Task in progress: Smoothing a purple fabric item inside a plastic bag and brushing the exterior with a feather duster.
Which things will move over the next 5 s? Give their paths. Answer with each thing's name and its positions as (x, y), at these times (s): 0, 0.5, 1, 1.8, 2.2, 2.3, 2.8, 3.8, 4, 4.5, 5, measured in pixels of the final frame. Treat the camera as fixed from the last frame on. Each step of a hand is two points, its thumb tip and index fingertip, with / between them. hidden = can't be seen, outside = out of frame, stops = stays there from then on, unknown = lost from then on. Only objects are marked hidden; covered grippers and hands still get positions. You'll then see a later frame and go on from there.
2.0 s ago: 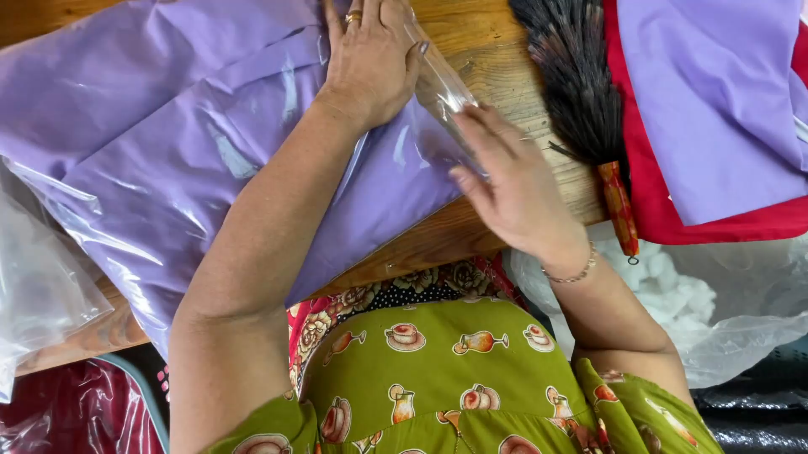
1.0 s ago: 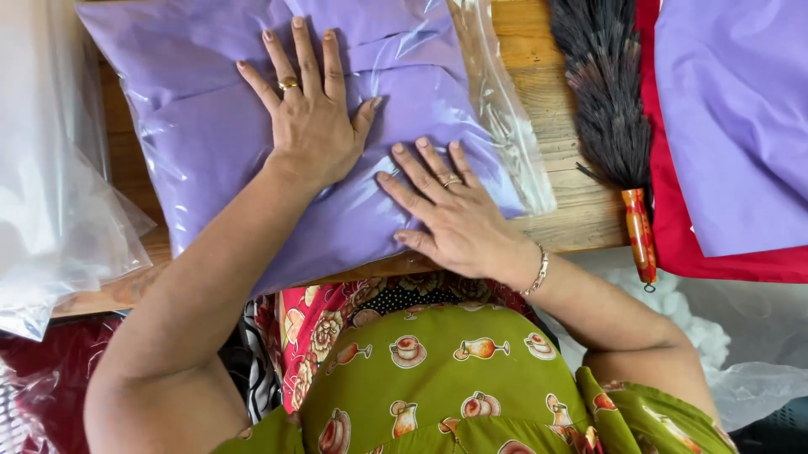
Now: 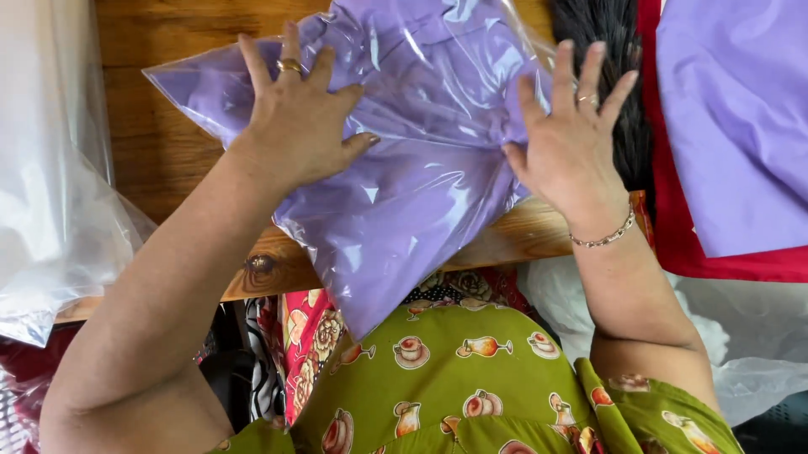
purple cushion in clear plastic bag: (372, 139) (468, 184) (413, 155) (415, 148) (396, 138) (395, 137) (395, 136) (382, 138) (376, 132) (378, 122) (393, 106)
left hand: (380, 139)/(364, 91) (435, 237)/(430, 210) (426, 186)/(403, 124) (402, 160)/(388, 99) (405, 112)/(370, 70) (399, 106)/(368, 66) (398, 102)/(371, 74) (368, 78)/(325, 25) (349, 55)/(304, 5) (370, 80)/(354, 19) (397, 136)/(357, 100)
right hand: (496, 150)/(516, 77) (524, 109)/(511, 109) (458, 110)/(473, 28) (434, 178)/(439, 129) (441, 115)/(443, 85) (436, 127)/(435, 94) (438, 119)/(447, 72) (399, 104)/(395, 58) (396, 106)/(426, 31) (404, 149)/(393, 82) (435, 194)/(454, 174)

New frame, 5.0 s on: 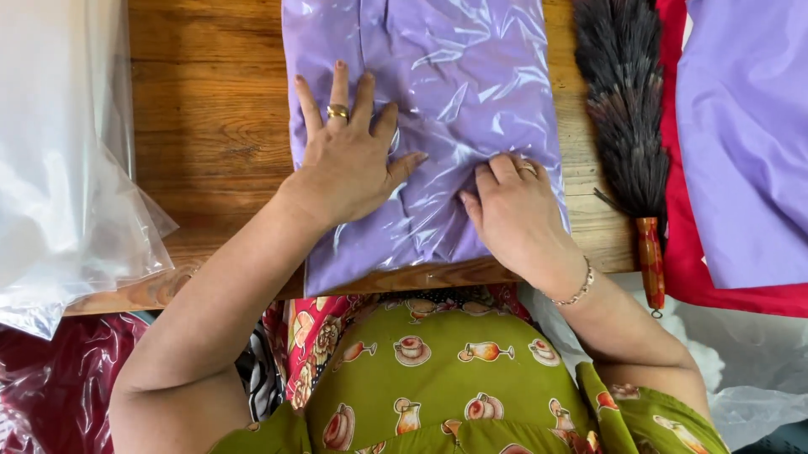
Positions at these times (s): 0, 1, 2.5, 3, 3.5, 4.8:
purple cushion in clear plastic bag: (423, 120) (417, 133) (412, 146) (417, 143) stops
left hand: (426, 150)/(386, 112) (450, 223)/(424, 128) (332, 32)/(289, 16) outside (261, 7)/(274, 20) (433, 161)/(414, 89)
right hand: (457, 209)/(475, 190) (413, 94)/(401, 61) (452, 97)/(482, 40) (490, 86)/(494, 54) (515, 53)/(530, 20) (433, 268)/(425, 201)

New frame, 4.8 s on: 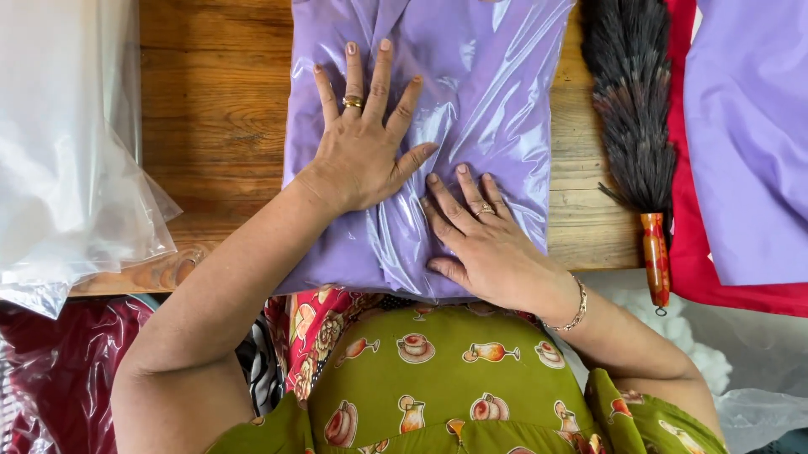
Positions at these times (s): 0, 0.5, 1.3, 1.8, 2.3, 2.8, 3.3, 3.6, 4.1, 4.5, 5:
purple cushion in clear plastic bag: (423, 132) (412, 134) (352, 142) (375, 138) (386, 138) (388, 142) (400, 135) (407, 142) (420, 135) (417, 133) (415, 128)
left hand: (436, 148)/(418, 75) (384, 166)/(339, 98) (390, 145)/(360, 71) (424, 156)/(394, 85) (419, 152)/(390, 82) (398, 139)/(383, 77) (367, 77)/(336, 15) (373, 86)/(355, 33) (386, 88)/(359, 24) (382, 82)/(349, 12) (375, 83)/(343, 48)
right hand: (434, 257)/(427, 188) (519, 146)/(509, 125) (441, 206)/(449, 166) (461, 155)/(463, 130) (458, 99)/(465, 55) (462, 106)/(495, 53) (433, 105)/(451, 60) (447, 92)/(455, 49) (441, 128)/(457, 59) (448, 112)/(477, 38) (389, 175)/(391, 130)

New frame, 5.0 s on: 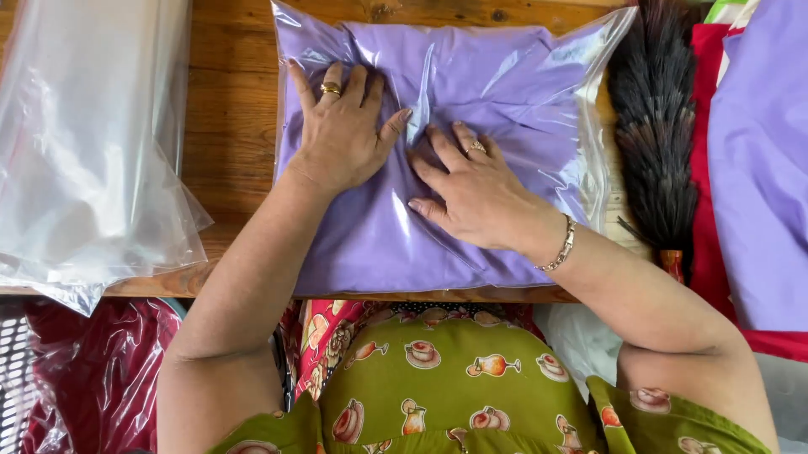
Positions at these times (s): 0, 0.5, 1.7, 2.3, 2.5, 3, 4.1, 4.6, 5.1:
purple cushion in clear plastic bag: (439, 154) (438, 147) (435, 122) (443, 124) (439, 128) (442, 146) (454, 150) stops
left hand: (404, 110)/(375, 74) (410, 114)/(384, 56) (449, 219)/(447, 148) (449, 225)/(450, 154) (450, 229)/(453, 157) (420, 158)/(406, 94) (434, 173)/(420, 101) (438, 171)/(423, 99) (442, 169)/(414, 85)
right hand: (412, 199)/(416, 154) (399, 244)/(398, 207) (477, 221)/(496, 182) (474, 185)/(482, 144) (472, 198)/(484, 153) (480, 172)/(479, 125) (475, 153)/(510, 102) (467, 214)/(479, 161) (462, 246)/(469, 176)

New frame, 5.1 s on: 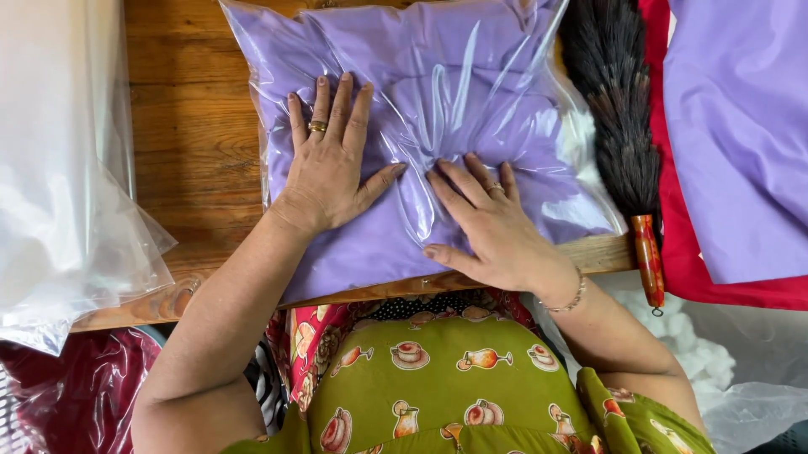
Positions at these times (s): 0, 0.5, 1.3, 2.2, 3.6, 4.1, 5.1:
purple cushion in clear plastic bag: (419, 145) (418, 151) (415, 149) (423, 157) (380, 154) (399, 155) (410, 145)
black feather duster with orange handle: (620, 126) (620, 126) (620, 126) (620, 126) (620, 126) (618, 130) (517, 133)
left hand: (404, 166)/(365, 85) (389, 166)/(361, 113) (390, 188)/(356, 95) (370, 135)/(340, 69) (298, 161)/(269, 77) (337, 146)/(286, 62) (378, 150)/(292, 73)
right hand: (432, 241)/(432, 170) (479, 204)/(483, 163) (459, 119)/(467, 77) (464, 88)/(476, 52) (523, 46)/(532, 46) (587, 97)/(612, 86) (562, 201)/(559, 159)

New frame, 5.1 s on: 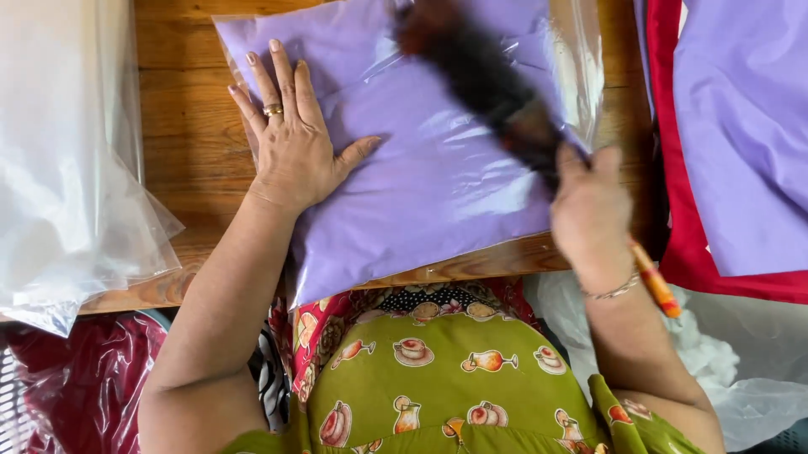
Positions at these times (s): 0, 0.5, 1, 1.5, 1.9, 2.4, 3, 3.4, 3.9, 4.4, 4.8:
purple cushion in clear plastic bag: (414, 136) (429, 139) (425, 142) (426, 140) (421, 145) (423, 137) (422, 139) (430, 141) (428, 140) (417, 141) (425, 142)
black feather duster with orange handle: (520, 124) (406, 173) (512, 121) (606, 115) (504, 149) (563, 136) (506, 111) (456, 179) (396, 208) (546, 101) (528, 92)
left hand: (382, 140)/(297, 63) (395, 146)/(313, 61) (392, 143)/(306, 61) (323, 117)/(302, 49) (383, 193)/(322, 110) (415, 237)/(358, 130) (416, 239)/(363, 131) (412, 235)/(368, 142) (411, 233)/(372, 150) (416, 234)/(367, 129) (411, 232)/(364, 127)
right hand: (565, 192)/(563, 151) (473, 193)/(449, 163) (551, 198)/(538, 148) (633, 171)/(634, 130) (545, 198)/(534, 162) (594, 188)/(592, 152) (539, 144)/(538, 113) (510, 214)/(501, 181) (473, 213)/(452, 192) (567, 153)/(565, 119) (567, 143)/(559, 115)

